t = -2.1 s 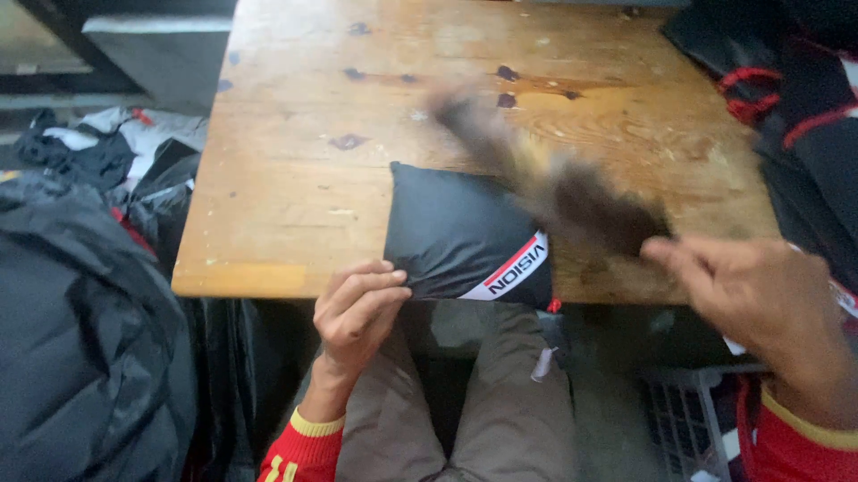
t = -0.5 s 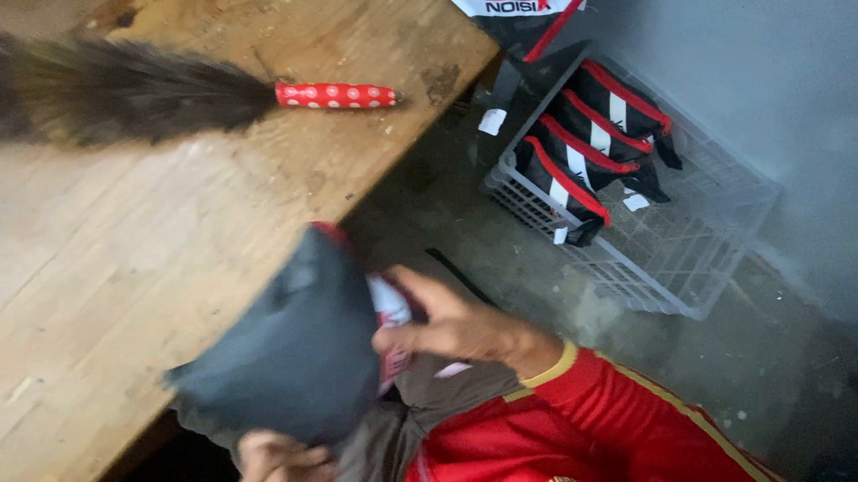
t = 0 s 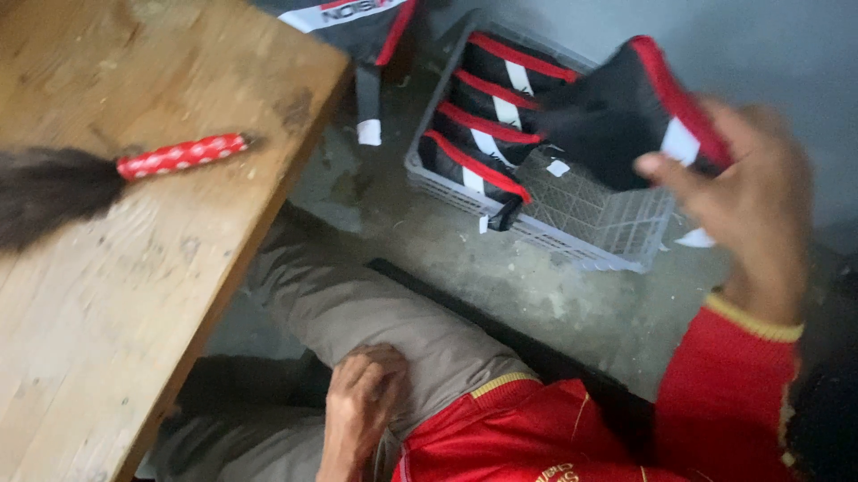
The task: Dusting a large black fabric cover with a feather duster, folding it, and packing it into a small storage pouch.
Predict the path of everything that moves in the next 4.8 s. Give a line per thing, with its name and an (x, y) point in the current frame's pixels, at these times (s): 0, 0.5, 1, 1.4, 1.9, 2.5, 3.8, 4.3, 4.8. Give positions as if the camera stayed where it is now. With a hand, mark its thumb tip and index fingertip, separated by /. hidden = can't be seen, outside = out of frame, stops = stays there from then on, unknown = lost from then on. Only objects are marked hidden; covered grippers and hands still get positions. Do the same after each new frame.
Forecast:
black zip pouch with red trim: (630, 118) (595, 117) (605, 115) (607, 118) (586, 128) (586, 128) (586, 128) hidden hidden
feather duster with red handle: (67, 187) (67, 187) (67, 187) (67, 187) (67, 187) (21, 171) (131, 33) hidden hidden
left hand: (402, 375)/(402, 370) (412, 363)/(414, 361) (418, 359)/(418, 355) (404, 370)/(405, 368) (268, 435)/(257, 426) (251, 444)/(250, 435) (250, 429)/(244, 430) (206, 461)/(221, 443) outside
right hand: (647, 168)/(682, 107) (593, 137)/(627, 92) (604, 128)/(644, 96) (607, 123)/(658, 92) (593, 130)/(622, 121) (168, 200)/(100, 190) (233, 94)/(211, 67) (178, 67)/(159, 49) unknown

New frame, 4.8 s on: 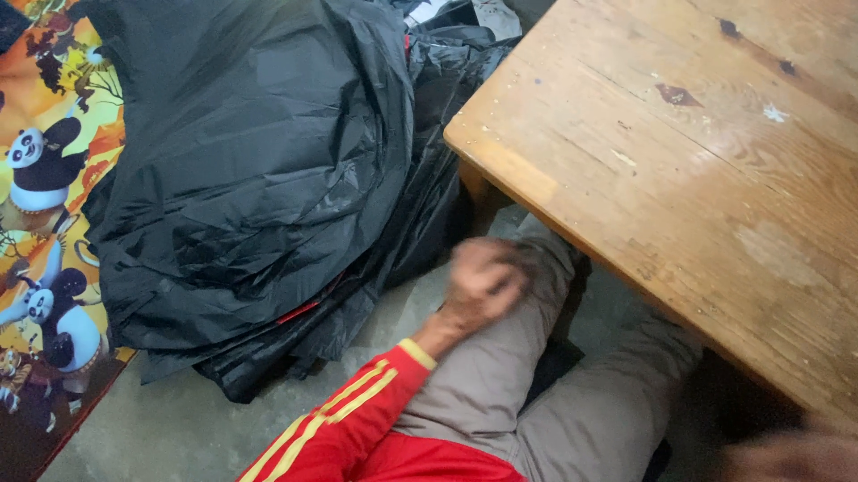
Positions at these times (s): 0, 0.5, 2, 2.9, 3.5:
large black fabric cover: (248, 174) (245, 170) (300, 238) (279, 229) (274, 227)
left hand: (518, 280)/(518, 276) (387, 183)/(384, 180) (425, 411)/(431, 399) outside (454, 390)/(341, 276)

